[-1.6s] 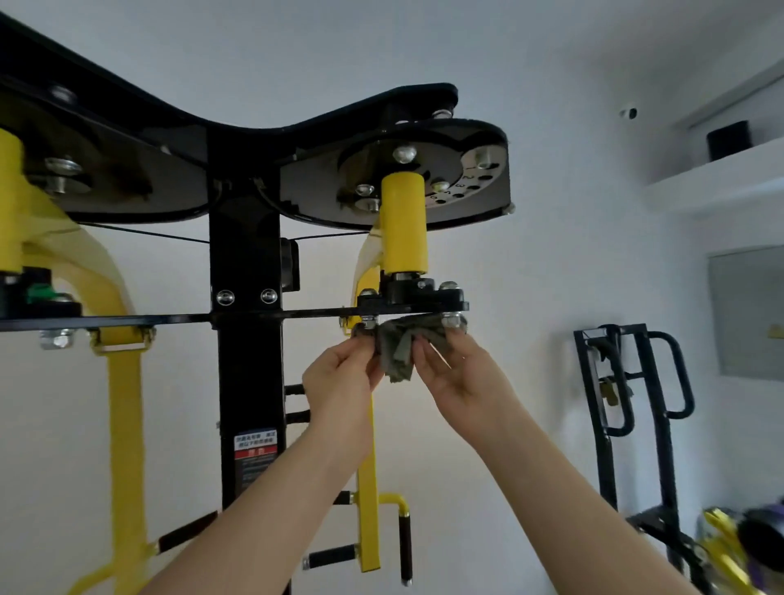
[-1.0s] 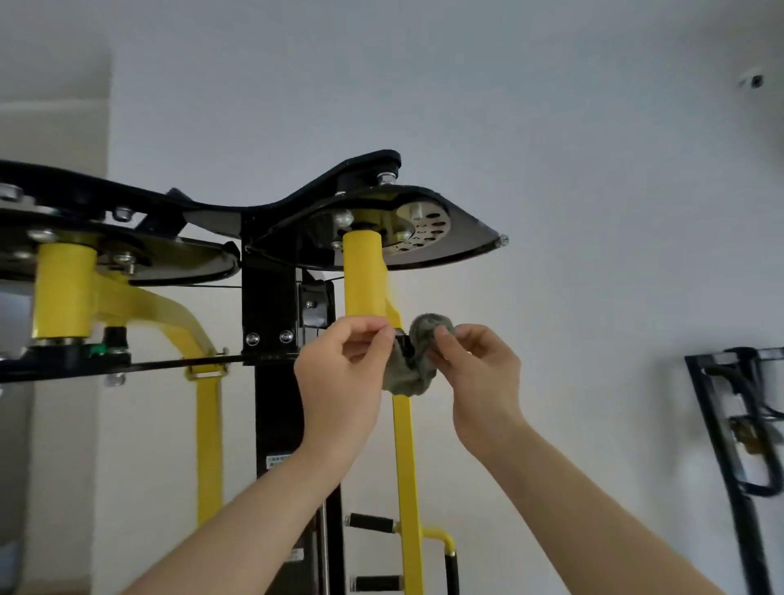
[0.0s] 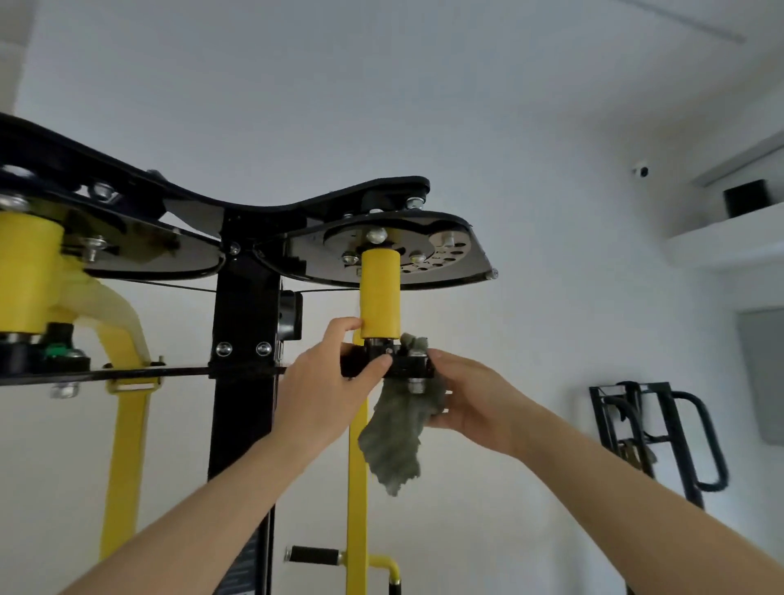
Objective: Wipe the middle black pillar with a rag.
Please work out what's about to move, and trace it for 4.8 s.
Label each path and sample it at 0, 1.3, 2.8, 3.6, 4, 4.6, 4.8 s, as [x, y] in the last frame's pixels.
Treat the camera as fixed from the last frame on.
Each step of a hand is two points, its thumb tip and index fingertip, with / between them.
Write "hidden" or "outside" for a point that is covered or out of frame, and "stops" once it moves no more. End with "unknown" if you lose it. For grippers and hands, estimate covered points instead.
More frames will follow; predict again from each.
grey-green rag: [399, 423] [388, 318] [365, 261] [318, 260] [294, 259] [380, 219] [398, 224]
left hand: [388, 352]/[366, 322] [373, 294]/[375, 288] [352, 253]/[342, 246] unknown
right hand: [426, 356]/[402, 361] [407, 326]/[391, 297] [383, 248]/[369, 202] [390, 255]/[367, 204] [384, 257]/[367, 207] [402, 187]/[406, 181] [441, 192]/[454, 182]

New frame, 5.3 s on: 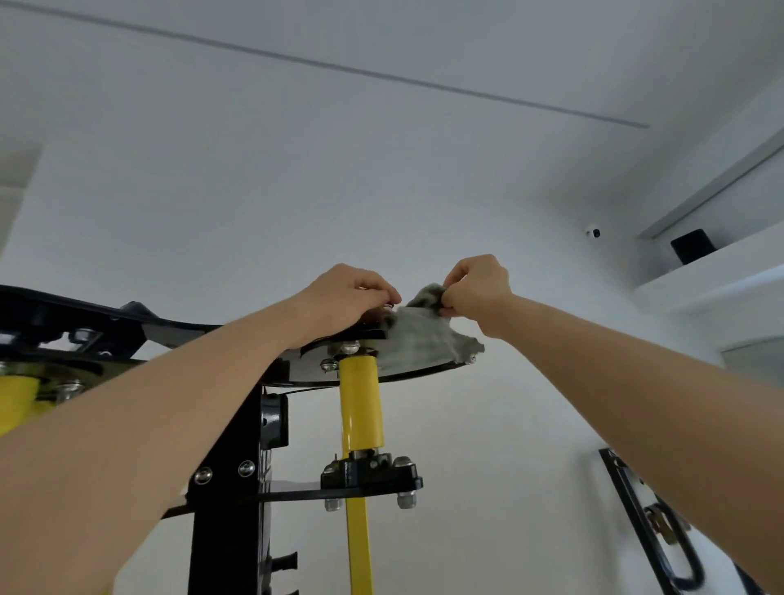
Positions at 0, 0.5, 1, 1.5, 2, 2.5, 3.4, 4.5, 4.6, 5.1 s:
grey-green rag: [423, 334] [446, 359] [440, 364] [441, 366] [484, 358] [493, 425] [428, 375] [448, 377] [465, 377] [453, 334]
left hand: [389, 299]/[401, 309] [453, 308]/[439, 321] [447, 355]/[450, 339] [447, 354]/[437, 355] [480, 346]/[484, 350] [495, 396]/[490, 387] [440, 334]/[425, 323] [434, 326]/[423, 322] stops
right hand: [453, 307]/[444, 294] [436, 325]/[427, 321] [460, 364]/[444, 348] [456, 362]/[448, 362] [502, 361]/[493, 357] [516, 396]/[497, 412] [441, 365]/[429, 365] [450, 363]/[447, 362] [467, 362]/[463, 360] [445, 319]/[435, 317]

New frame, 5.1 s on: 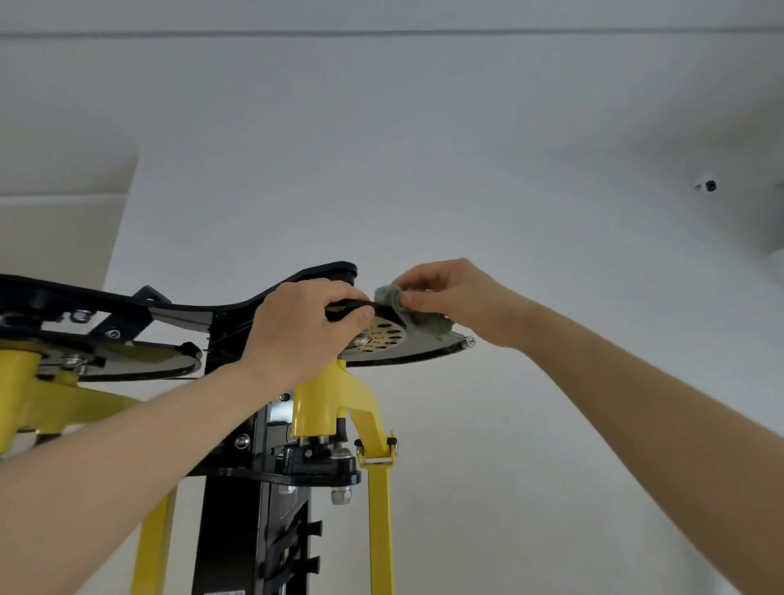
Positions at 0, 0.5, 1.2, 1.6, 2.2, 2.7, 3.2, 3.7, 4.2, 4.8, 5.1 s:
grey-green rag: [414, 314] [406, 316] [413, 331] [450, 342] [469, 344] [489, 329] [469, 396] [420, 436] [410, 439] [387, 414] [361, 413]
left hand: [370, 304]/[372, 299] [351, 308]/[341, 296] [356, 312]/[339, 300] [375, 321]/[350, 295] [446, 338]/[436, 320] [455, 326]/[444, 317] [438, 344]/[437, 336] [455, 446]/[421, 412] [403, 395]/[410, 402] [387, 384]/[374, 395] [350, 405]/[334, 384]
right hand: [403, 297]/[395, 294] [372, 291]/[373, 307] [396, 301]/[392, 307] [437, 321]/[430, 331] [473, 329]/[461, 330] [500, 319]/[490, 316] [477, 391]/[469, 385] [422, 402]/[419, 423] [429, 433]/[427, 424] [401, 406]/[391, 392] [370, 403]/[384, 386]

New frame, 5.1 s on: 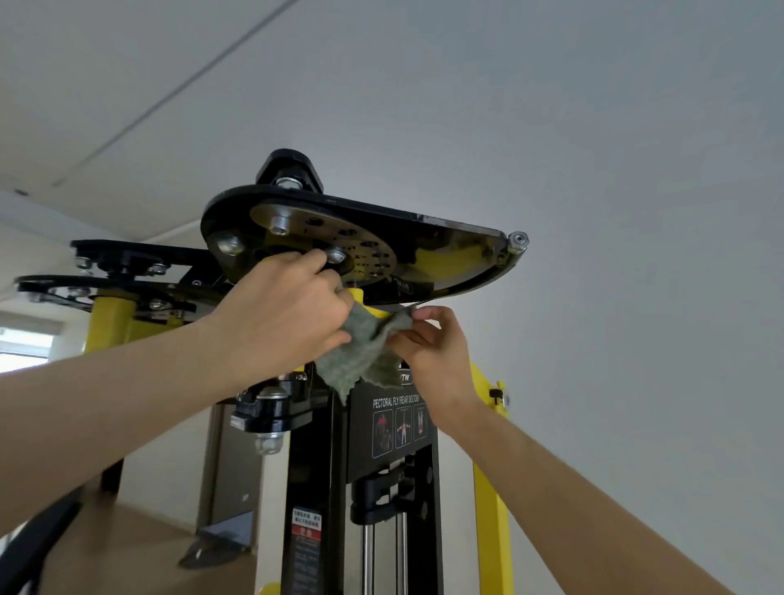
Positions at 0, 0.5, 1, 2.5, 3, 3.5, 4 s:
grey-green rag: [365, 351] [366, 347] [409, 344] [473, 392] [480, 395] [459, 371] [458, 364]
left hand: [338, 340]/[307, 312] [339, 343]/[336, 322] [399, 353]/[395, 320] [473, 379]/[468, 364] [482, 387]/[473, 373] [451, 361]/[446, 344] [430, 342]/[429, 349]
right hand: [389, 340]/[411, 319] [368, 354]/[380, 308] [413, 359]/[421, 318] [486, 400]/[480, 389] [492, 399]/[492, 398] [465, 384]/[465, 364] [473, 367]/[469, 357]

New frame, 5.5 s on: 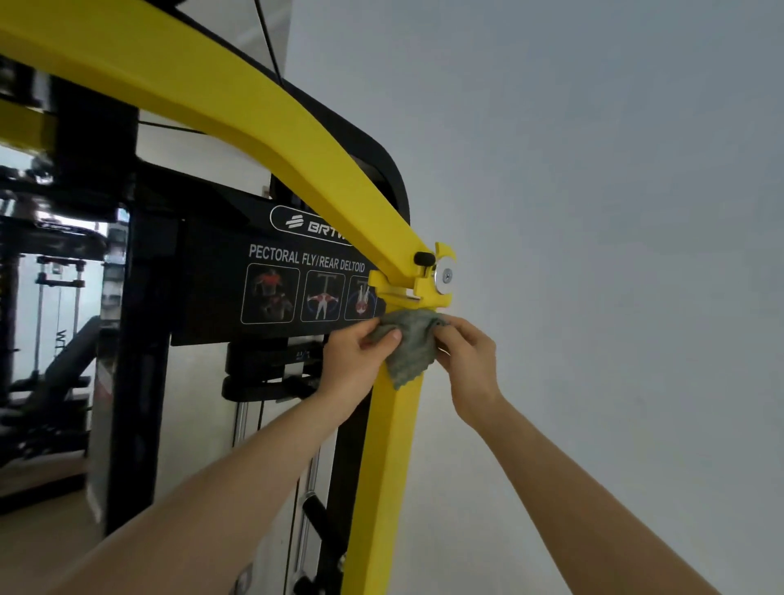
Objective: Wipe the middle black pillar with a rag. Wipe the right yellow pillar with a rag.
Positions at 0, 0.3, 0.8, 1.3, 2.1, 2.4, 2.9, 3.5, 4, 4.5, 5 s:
grey-green rag: [410, 342] [405, 380] [383, 494] [370, 590] outside outside outside outside outside [390, 572] [384, 542]
left hand: [397, 334]/[396, 318] [392, 377]/[392, 358] [372, 491]/[374, 469] [364, 592]/[358, 562] outside outside outside outside outside [363, 588]/[357, 567] [377, 538]/[368, 530]
right hand: [437, 332]/[429, 323] [425, 361]/[422, 355] [401, 489]/[400, 474] [394, 594]/outside outside outside outside outside outside [396, 582]/[416, 543] [395, 536]/[388, 508]

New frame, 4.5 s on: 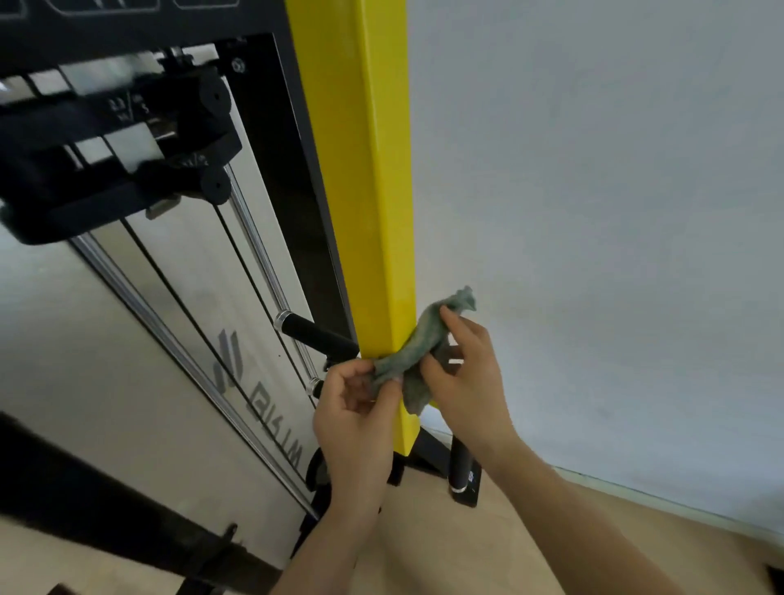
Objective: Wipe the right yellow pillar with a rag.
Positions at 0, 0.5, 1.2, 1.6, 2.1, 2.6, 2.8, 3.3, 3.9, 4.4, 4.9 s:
grey-green rag: [420, 351] [404, 328] [402, 251] [406, 210] [389, 89] outside outside [389, 256] [409, 365] [426, 367] [420, 415]
left hand: [397, 379]/[381, 364] [394, 328]/[381, 326] [387, 253]/[360, 241] [393, 200]/[371, 190] [415, 43]/outside outside outside [405, 243]/[400, 244] [425, 355]/[412, 364] [445, 382]/[440, 377] [445, 392]/[430, 386]
right hand: [428, 355]/[436, 311] [412, 315]/[392, 290] [414, 219]/[395, 189] [410, 174]/[375, 141] [338, 65]/[321, 38] outside outside [371, 256]/[343, 232] [408, 375]/[396, 364] [428, 375]/[404, 354] [423, 413]/[403, 407]

